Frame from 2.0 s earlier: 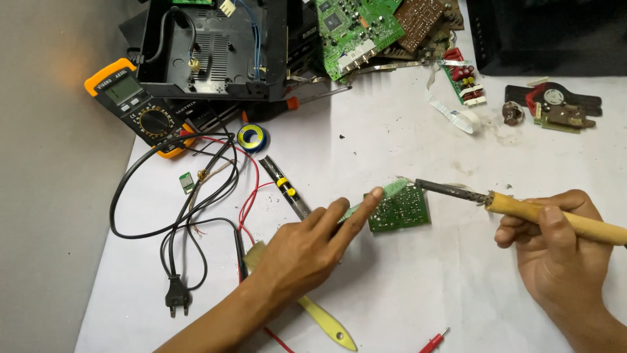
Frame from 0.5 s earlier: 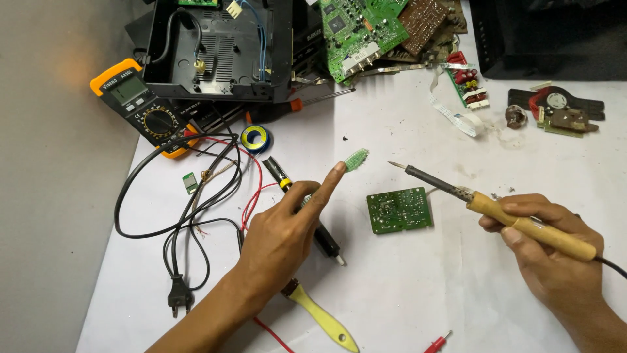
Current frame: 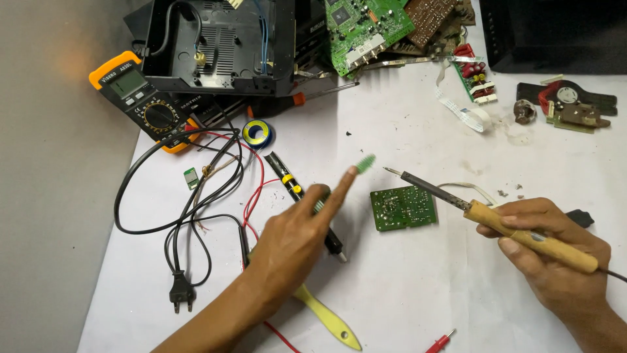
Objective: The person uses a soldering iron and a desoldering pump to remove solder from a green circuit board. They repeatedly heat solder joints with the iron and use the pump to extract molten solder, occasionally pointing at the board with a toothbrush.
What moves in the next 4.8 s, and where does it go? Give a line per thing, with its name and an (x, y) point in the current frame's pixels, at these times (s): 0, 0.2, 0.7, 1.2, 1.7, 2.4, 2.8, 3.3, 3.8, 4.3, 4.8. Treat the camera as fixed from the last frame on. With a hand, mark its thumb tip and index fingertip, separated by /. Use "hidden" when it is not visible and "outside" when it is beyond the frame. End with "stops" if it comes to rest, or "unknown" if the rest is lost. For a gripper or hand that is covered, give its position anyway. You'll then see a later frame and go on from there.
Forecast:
wooden-handled soldering iron: (488, 217) (487, 216) (490, 219) (498, 217) (500, 213) (499, 213) (498, 210) (498, 213) (500, 213) (493, 216) (522, 192)
green toothbrush: (320, 205) (317, 201) (321, 208) (315, 203) (319, 205) (309, 196) (326, 214) (331, 222) (315, 204) (326, 215) (235, 177)
left hand: (304, 225)/(352, 171) (302, 215)/(348, 167) (304, 224)/(353, 173) (299, 216)/(345, 168) (297, 215)/(348, 170) (319, 201)/(336, 164) (328, 221)/(358, 185) (314, 231)/(363, 187) (316, 215)/(345, 171) (319, 220)/(356, 180) (256, 176)/(258, 128)
right hand: (503, 242)/(503, 222) (502, 242)/(502, 224) (505, 247)/(506, 229) (513, 241)/(516, 224) (521, 240)/(523, 219) (530, 234)/(528, 212) (521, 232)/(524, 215) (524, 231)/(527, 217) (519, 234)/(530, 223) (510, 241)/(522, 236) (560, 199)/(557, 191)

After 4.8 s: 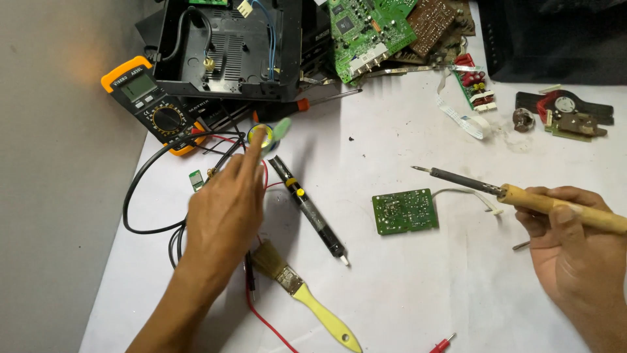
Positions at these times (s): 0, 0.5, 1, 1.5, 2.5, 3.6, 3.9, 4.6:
wooden-handled soldering iron: (521, 198) (525, 193) (528, 197) (540, 200) (546, 203) (524, 216) (513, 218) (508, 227)
green toothbrush: (241, 178) (206, 218) (218, 222) (234, 226) (243, 219) stops
black and yellow desoldering pump: (310, 210) (310, 210) (310, 210) (310, 210) (310, 210) (309, 209) (309, 205) (306, 188)
left hand: (261, 178)/(264, 132) (198, 216)/(204, 207) (198, 220)/(214, 210) (253, 202)/(243, 189) (285, 216)/(309, 193) (315, 205)/(300, 194) (323, 208)/(307, 189) (316, 194)/(304, 180)
right hand: (558, 205)/(555, 197) (563, 197)/(552, 194) (568, 196)/(556, 205) (587, 187)/(570, 208) (586, 191)/(572, 203) (564, 215)/(560, 210) (535, 223)/(544, 217) (540, 229)/(534, 227)

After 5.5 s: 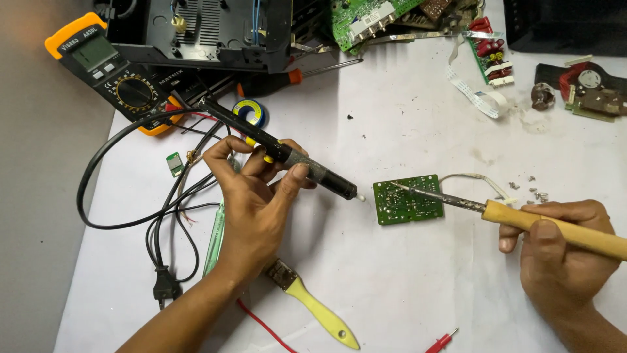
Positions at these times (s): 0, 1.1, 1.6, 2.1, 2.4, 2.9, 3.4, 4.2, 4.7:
black and yellow desoldering pump: (283, 152) (287, 166) (287, 166) (289, 166) stops
left hand: (299, 169)/(255, 158) (290, 171)/(286, 168) (279, 169)/(285, 168) (275, 169)/(286, 168) (274, 170)/(286, 169) (275, 170)/(284, 168) (276, 171)/(287, 169) (278, 171)/(289, 168) (281, 171)/(290, 168)

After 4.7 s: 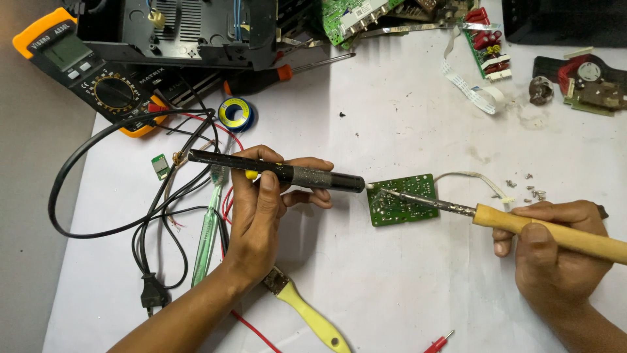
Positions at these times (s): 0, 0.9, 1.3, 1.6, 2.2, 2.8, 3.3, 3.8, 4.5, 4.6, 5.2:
wooden-handled soldering iron: (498, 219) (499, 219) (498, 219) (499, 219) (497, 219) (502, 220) (497, 218) (497, 218) (503, 217) (507, 217) (515, 224)
left hand: (267, 176)/(278, 171) (268, 176)/(277, 172) (267, 177)/(277, 172) (267, 176)/(277, 172) (267, 175)/(277, 172) (267, 176)/(277, 173) (267, 176)/(276, 172) (267, 175)/(277, 172) (269, 176)/(276, 173) (270, 177)/(277, 172) (291, 184)/(282, 173)
right hand: (533, 218)/(531, 220) (535, 217)/(532, 219) (532, 218)/(531, 219) (535, 217)/(532, 219) (534, 218)/(532, 220) (540, 217)/(531, 218) (533, 217)/(531, 217) (533, 217)/(528, 216) (543, 216)/(535, 215) (547, 215)/(539, 214) (553, 219)/(545, 221)

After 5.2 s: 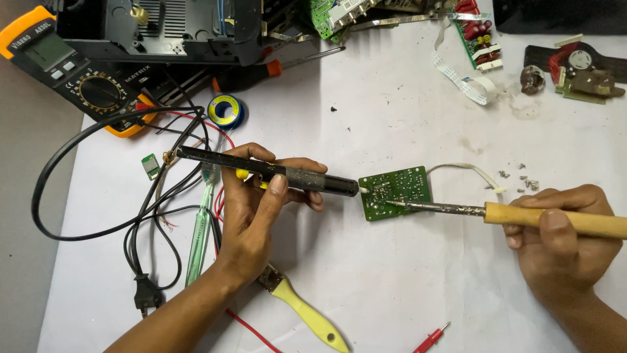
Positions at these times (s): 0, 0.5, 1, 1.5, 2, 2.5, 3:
black and yellow desoldering pump: (272, 173) (276, 174) (282, 177) (286, 179) (290, 180) (289, 190) (304, 214)
left hand: (279, 181)/(270, 170) (280, 184)/(274, 169) (286, 187)/(281, 172) (290, 188)/(284, 176) (292, 191)/(287, 178) (296, 208)/(287, 188) (321, 239)/(314, 204)

